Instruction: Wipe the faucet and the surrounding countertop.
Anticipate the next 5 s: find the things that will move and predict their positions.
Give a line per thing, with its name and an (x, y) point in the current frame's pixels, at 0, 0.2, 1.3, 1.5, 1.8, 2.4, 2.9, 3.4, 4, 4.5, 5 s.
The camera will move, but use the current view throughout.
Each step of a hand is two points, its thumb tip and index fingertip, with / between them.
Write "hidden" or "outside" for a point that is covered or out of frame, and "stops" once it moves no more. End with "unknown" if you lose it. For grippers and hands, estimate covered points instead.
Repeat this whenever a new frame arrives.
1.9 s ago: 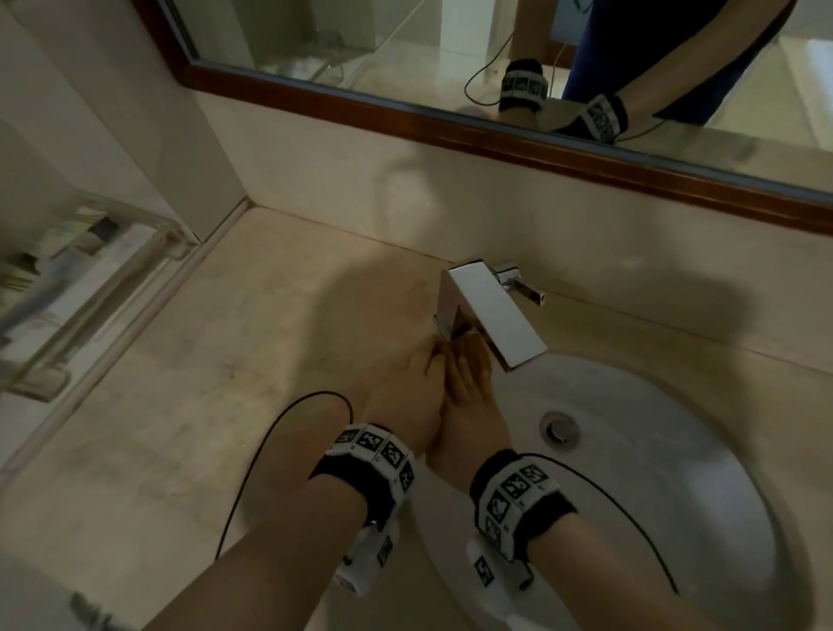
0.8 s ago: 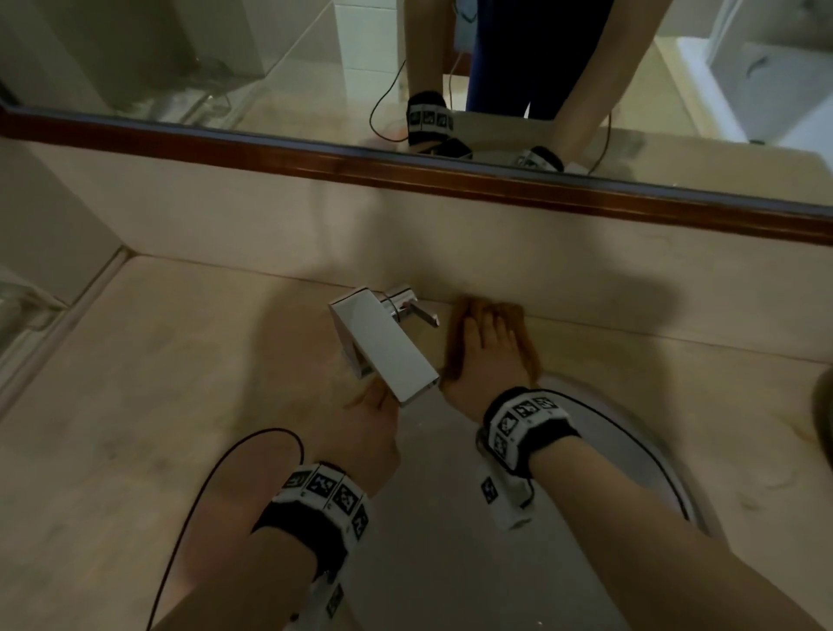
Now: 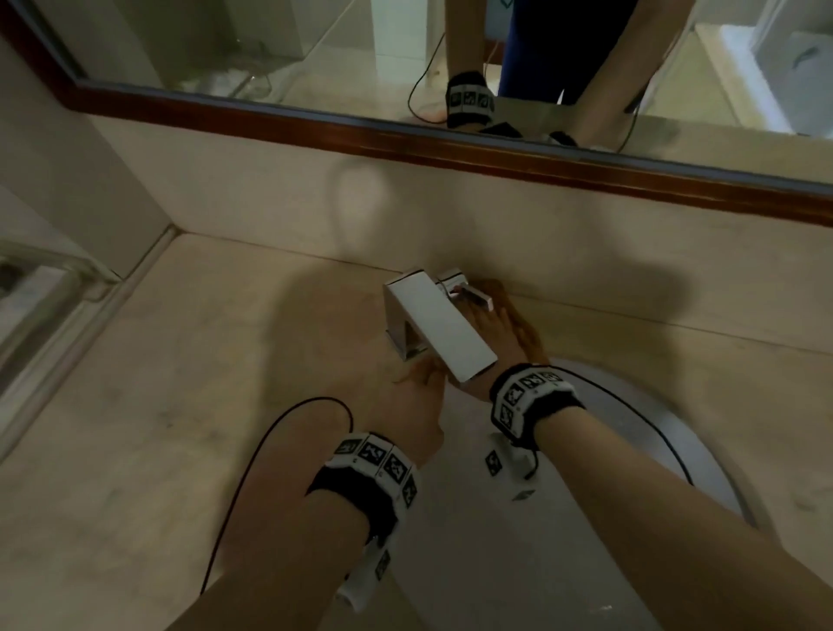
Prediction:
brown ribbed cloth: (539, 329) (517, 326) (438, 254) (410, 288) (422, 313) (490, 398) (474, 421) (401, 363) (392, 350) (417, 347) (417, 352)

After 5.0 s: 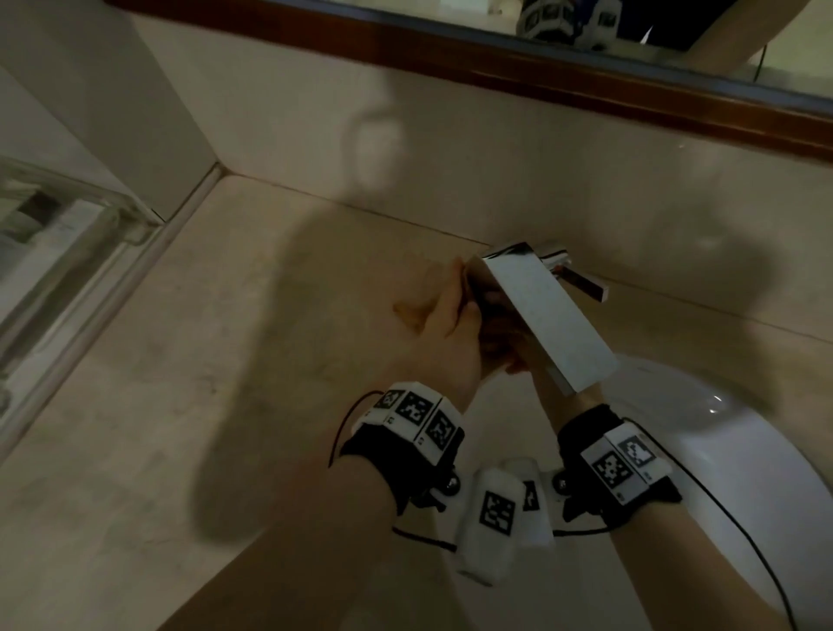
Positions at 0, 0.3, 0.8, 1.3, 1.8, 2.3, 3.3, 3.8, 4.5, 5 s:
brown ribbed cloth: (489, 336) (467, 331) (460, 366) (437, 381) (380, 366) (159, 374) (226, 434) (231, 467) (342, 459) (407, 458)
left hand: (484, 299)/(469, 282) (453, 304)/(456, 268) (445, 390)/(468, 348) (399, 380)/(437, 335) (347, 345)/(360, 311) (100, 317)/(113, 310) (276, 461)/(278, 402) (281, 496)/(284, 432) (392, 495)/(377, 421) (447, 508)/(447, 429)
right hand: (510, 326)/(509, 332) (515, 367)/(530, 331) (457, 390)/(471, 348) (477, 396)/(449, 362) (397, 378)/(403, 365) (185, 305)/(212, 335) (423, 544)/(431, 481) (430, 547)/(435, 509) (467, 595)/(447, 579) (479, 610)/(476, 612)

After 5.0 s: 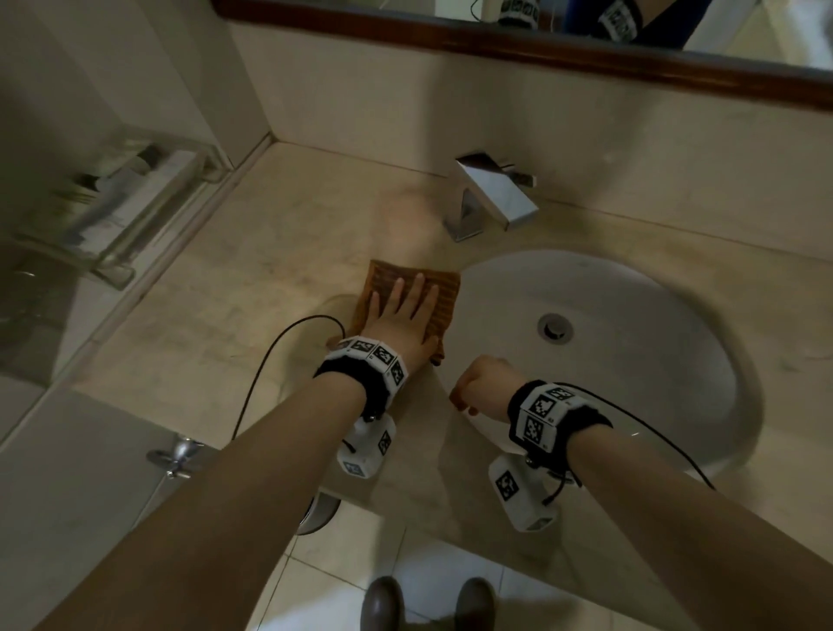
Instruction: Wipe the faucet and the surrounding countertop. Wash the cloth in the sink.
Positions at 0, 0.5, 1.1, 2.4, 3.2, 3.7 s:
brown ribbed cloth: (409, 304) (369, 265) (279, 345) (501, 352) (479, 440) (593, 493)
left hand: (437, 336)/(436, 287) (355, 269)/(364, 267) (297, 351)/(306, 345) (480, 343)/(490, 340) (468, 429)/(482, 421) (583, 494)/(579, 462)
right hand: (458, 394)/(458, 404) (437, 369)/(447, 387) (435, 372)/(445, 400) (534, 382)/(547, 309) (485, 440)/(478, 439) (605, 489)/(599, 495)

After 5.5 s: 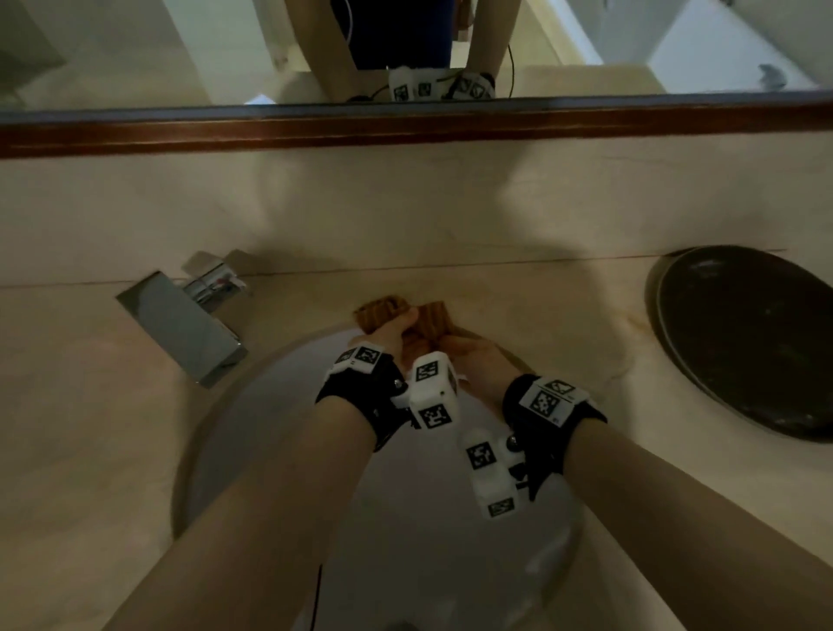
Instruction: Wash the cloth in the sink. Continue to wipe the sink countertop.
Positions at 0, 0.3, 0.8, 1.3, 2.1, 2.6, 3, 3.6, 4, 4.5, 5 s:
brown ribbed cloth: (407, 323) (316, 336) (217, 422) (205, 547) outside outside outside outside outside outside outside
left hand: (429, 308)/(434, 324) (317, 324)/(330, 332) (146, 455)/(168, 395) (182, 447)/(172, 394) (195, 495)/(185, 430) outside outside outside outside outside outside
right hand: (441, 357)/(432, 344) (357, 344)/(346, 342) (234, 391)/(233, 401) (178, 539)/(202, 533) outside outside outside outside outside outside outside

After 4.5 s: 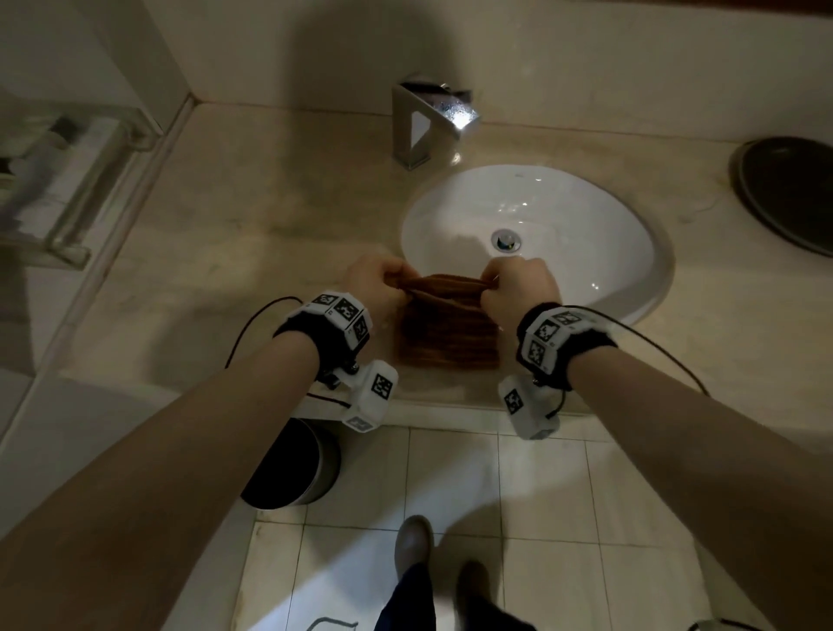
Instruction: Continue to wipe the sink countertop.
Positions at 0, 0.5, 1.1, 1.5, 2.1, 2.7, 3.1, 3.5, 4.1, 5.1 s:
brown ribbed cloth: (448, 321) (432, 346) (591, 374) (466, 364) (579, 368) (502, 373) (693, 392) (710, 359) (682, 352) (292, 349)
left hand: (404, 298)/(421, 286) (417, 364)/(424, 309) (562, 398)/(555, 346) (441, 399)/(435, 339) (567, 391)/(554, 337) (497, 410)/(471, 350) (696, 427)/(659, 370) (699, 384)/(670, 331) (683, 383)/(645, 328) (276, 384)/(251, 336)
right hand: (494, 293)/(483, 285) (451, 354)/(443, 311) (560, 401)/(571, 353) (434, 392)/(444, 340) (554, 396)/(569, 342) (479, 414)/(487, 363) (667, 431)/(666, 378) (685, 388)/(678, 337) (655, 379)/(663, 329) (278, 402)/(282, 355)

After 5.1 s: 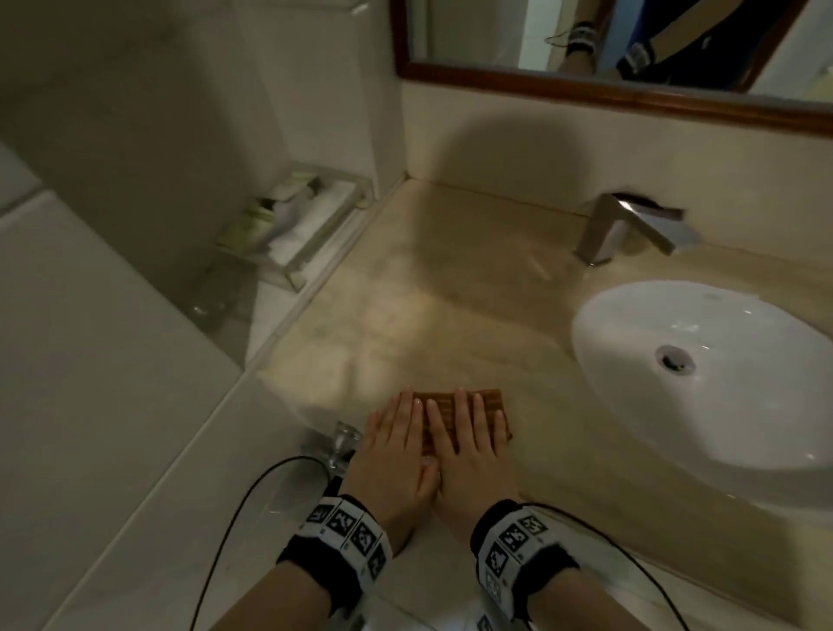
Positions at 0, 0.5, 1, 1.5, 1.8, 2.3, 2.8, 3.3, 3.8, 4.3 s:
brown ribbed cloth: (453, 418) (330, 365) (330, 323) (383, 250) (411, 214) (432, 182) (432, 183) (467, 192) (509, 202) (528, 212)
left hand: (437, 451)/(421, 394) (318, 395)/(310, 353) (327, 354)/(319, 324) (379, 267)/(373, 239) (411, 229)/(405, 203) (434, 196)/(429, 176) (431, 195)/(429, 190) (471, 202)/(461, 195) (511, 213)/(499, 193) (527, 227)/(518, 205)
right hand: (425, 467)/(435, 418) (303, 415)/(312, 348) (317, 366)/(318, 308) (375, 284)/(374, 242) (404, 244)/(406, 206) (425, 208)/(426, 176) (430, 206)/(431, 178) (462, 214)/(466, 185) (502, 225)/(511, 197) (521, 238)/(533, 208)

